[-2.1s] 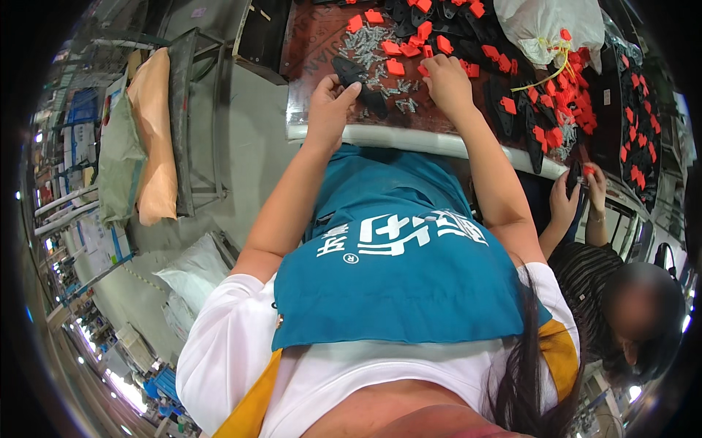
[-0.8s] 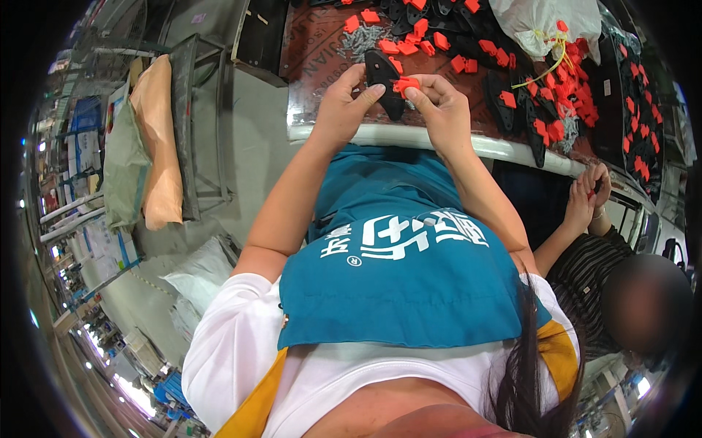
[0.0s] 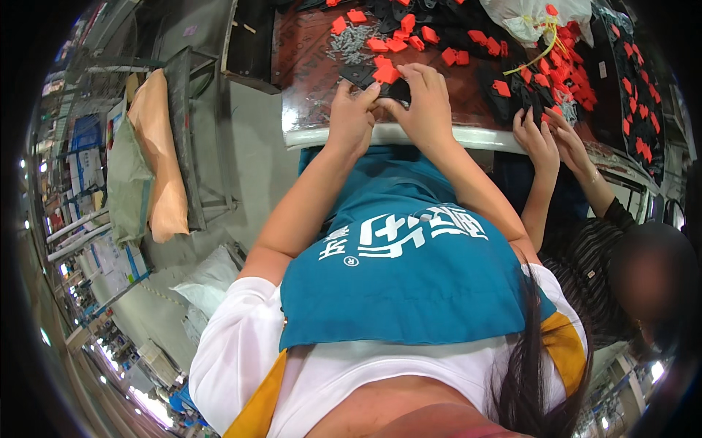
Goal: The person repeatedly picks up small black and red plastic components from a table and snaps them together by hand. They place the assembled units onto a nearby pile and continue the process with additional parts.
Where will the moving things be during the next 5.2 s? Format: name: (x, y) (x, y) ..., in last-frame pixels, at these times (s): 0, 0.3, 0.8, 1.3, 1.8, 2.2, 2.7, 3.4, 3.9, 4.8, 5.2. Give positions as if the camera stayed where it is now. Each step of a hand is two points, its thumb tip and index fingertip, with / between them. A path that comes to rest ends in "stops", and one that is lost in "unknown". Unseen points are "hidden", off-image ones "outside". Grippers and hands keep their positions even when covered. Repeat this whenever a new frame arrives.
black plastic base: (378, 84) (432, 70) hidden hidden hidden hidden hidden hidden hidden hidden hidden
red plastic clip: (386, 73) (438, 72) hidden hidden hidden hidden hidden hidden hidden hidden hidden
black plastic base: hidden hidden hidden hidden (433, 32) (361, 80) (356, 125) (348, 101) (360, 96) (357, 91) (344, 88)
left hand: (375, 83)/(371, 74) (405, 92)/(399, 81) (371, 65)/(369, 57) (354, 96)/(356, 91) (375, 80)/(381, 76) (368, 92)/(370, 78) (354, 112)/(361, 108) (343, 101)/(343, 90) (354, 95)/(352, 84) (358, 90)/(351, 81) (341, 84)/(336, 80)
right hand: (388, 100)/(401, 69) (428, 86)/(450, 71) (467, 66)/(490, 50) (388, 13)/(403, 3) (451, 31)/(445, 28) (395, 97)/(393, 89) (420, 81)/(416, 70) (377, 83)/(383, 80) (375, 94)/(375, 90) (371, 81)/(375, 76) (415, 51)/(418, 39)

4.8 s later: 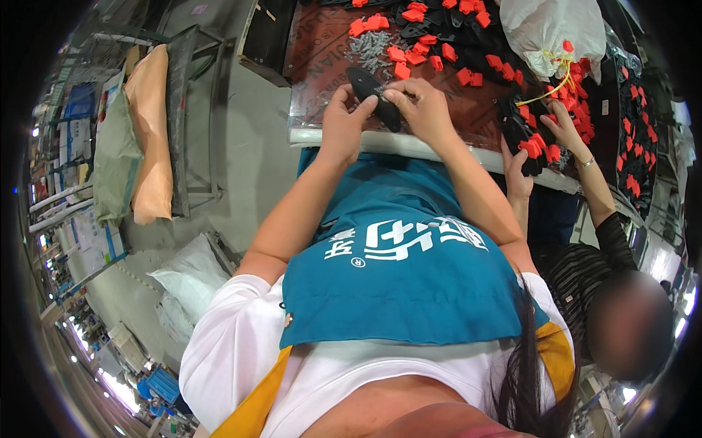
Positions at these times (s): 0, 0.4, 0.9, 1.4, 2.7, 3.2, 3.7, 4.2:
black plastic base: (374, 99) (361, 92) (377, 91) (379, 94) (377, 99) (383, 105) (389, 111) (400, 105)
red plastic clip: (437, 62) (433, 61) (421, 87) (410, 92) (409, 102) (406, 105) (402, 113) (410, 96)
left hand: (375, 98)/(370, 87) (360, 89)/(354, 83) (375, 91)/(369, 83) (378, 94)/(372, 88) (390, 100)/(379, 88) (394, 109)/(387, 89) (394, 113)/(396, 84) (395, 99)/(401, 86)
right hand: (391, 91)/(394, 86) (432, 66)/(437, 55) (422, 95)/(419, 81) (417, 91)/(416, 75) (415, 106)/(412, 90) (411, 110)/(408, 94) (405, 115)/(404, 96) (405, 120)/(424, 90)

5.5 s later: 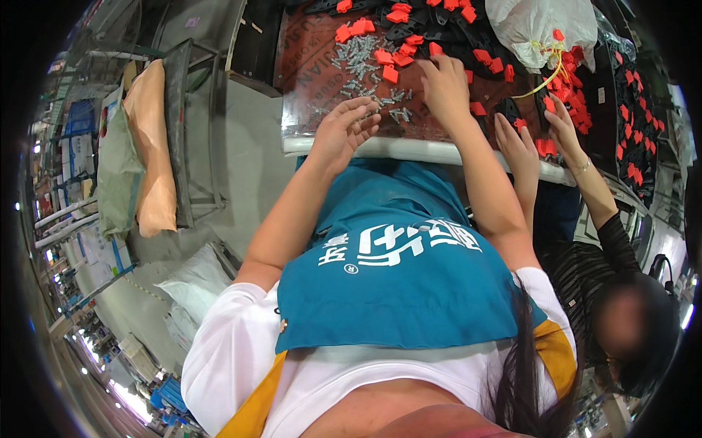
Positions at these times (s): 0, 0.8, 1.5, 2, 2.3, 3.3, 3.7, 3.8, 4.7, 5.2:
black plastic base: hidden (401, 60) (345, 119) (367, 109) (372, 106) (350, 100) (366, 100) stops
red plastic clip: (391, 73) (391, 73) (391, 73) (391, 73) (391, 73) (393, 73) (394, 92) (396, 93) (394, 95) (390, 99)
left hand: (359, 107)/(367, 100) (364, 95)/(360, 79) (343, 112)/(346, 107) (362, 105)/(359, 98) (369, 102)/(364, 95) (346, 95)/(341, 92) (364, 96)/(358, 89) (364, 96)/(358, 89) (360, 95)/(354, 90) (369, 101)/(365, 87)
right hand: (427, 78)/(425, 62) (423, 53)/(421, 42) (411, 97)/(408, 91) (389, 107)/(389, 100) (390, 107)/(388, 102) (391, 78)/(400, 68) (406, 92)/(401, 87) (406, 92)/(401, 87) (405, 98)/(400, 89) (400, 102)/(397, 93)

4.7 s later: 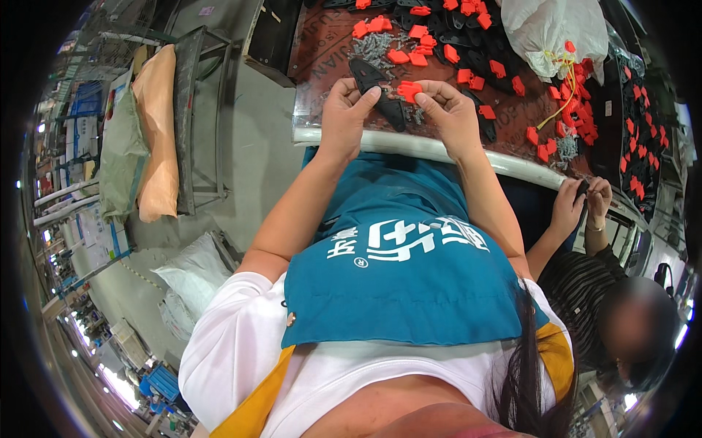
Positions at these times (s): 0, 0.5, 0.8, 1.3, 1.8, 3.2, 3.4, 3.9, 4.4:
black plastic base: (377, 94) (383, 94) (384, 94) (390, 101) (396, 99) hidden hidden hidden hidden
red plastic clip: (409, 91) (405, 94) (404, 95) (398, 100) (409, 94) hidden hidden hidden hidden
black plastic base: hidden hidden hidden hidden hidden hidden (502, 71) (405, 82) (349, 99)
left hand: (375, 89)/(369, 84) (384, 95)/(381, 82) (382, 96)/(383, 81) (388, 101)/(388, 87) (402, 101)/(397, 92) (385, 105)/(389, 102) (387, 105)/(390, 101) (392, 87)/(400, 84) (349, 96)/(350, 90)
right hand: (419, 95)/(414, 87) (414, 98)/(411, 90) (411, 97)/(410, 89) (404, 100)/(407, 89) (406, 118)/(420, 86) (510, 97)/(506, 75) (501, 79)/(499, 59) (419, 103)/(431, 76) (428, 95)/(430, 89)

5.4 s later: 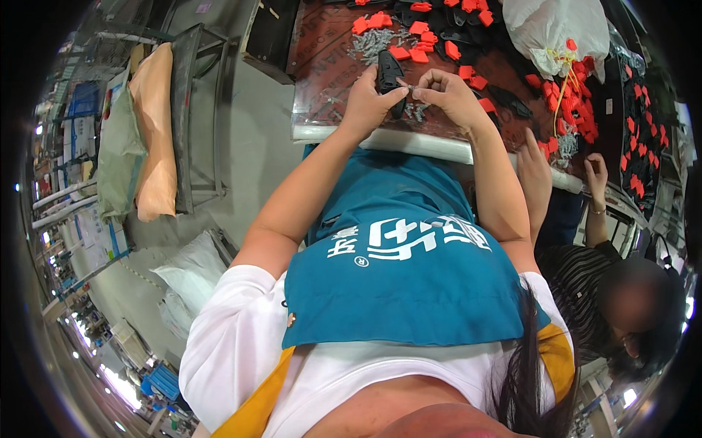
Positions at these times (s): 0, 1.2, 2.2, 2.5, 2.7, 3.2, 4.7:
black plastic base: (391, 83) (412, 82) (391, 89) (398, 88) (396, 88) (407, 85) (480, 103)
red plastic clip: (478, 82) (478, 82) (485, 73) (428, 85) (427, 78) (430, 81) (490, 102)
left hand: (405, 89)/(398, 80) (407, 69)/(413, 70) (390, 81)/(392, 84) (399, 82)/(401, 78) (396, 82)/(397, 75) (408, 83)/(409, 70) (399, 84)/(406, 78)
right hand: (416, 93)/(420, 91) (428, 83)/(425, 83) (475, 77)/(473, 68) (435, 83)/(429, 73) (435, 78)/(431, 63) (433, 81)/(431, 65) (477, 110)/(496, 96)

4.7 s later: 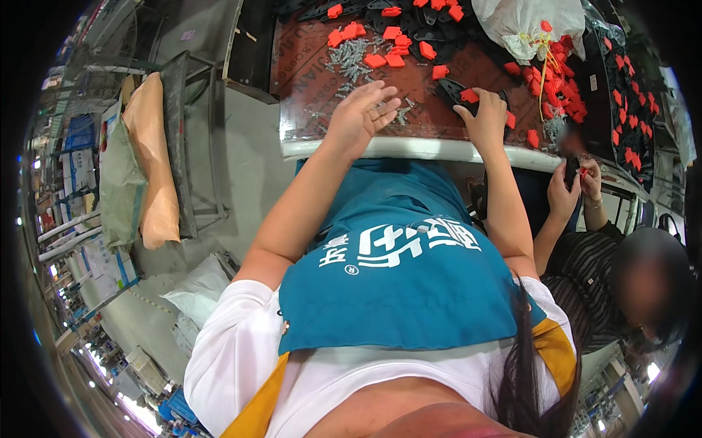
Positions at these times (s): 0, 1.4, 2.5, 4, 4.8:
black plastic base: hidden (458, 48) (367, 102) (359, 102) (358, 95)
red plastic clip: (428, 49) (428, 49) (428, 49) (423, 53) (392, 83)
left hand: (375, 91)/(382, 84) (356, 101)/(361, 97) (363, 100)/(364, 93) (355, 99)/(354, 95) (356, 96)/(352, 90)
right hand: (458, 105)/(475, 89) (453, 58)/(468, 70) (389, 106)/(388, 101) (429, 59)/(428, 46) (396, 76)/(390, 92)

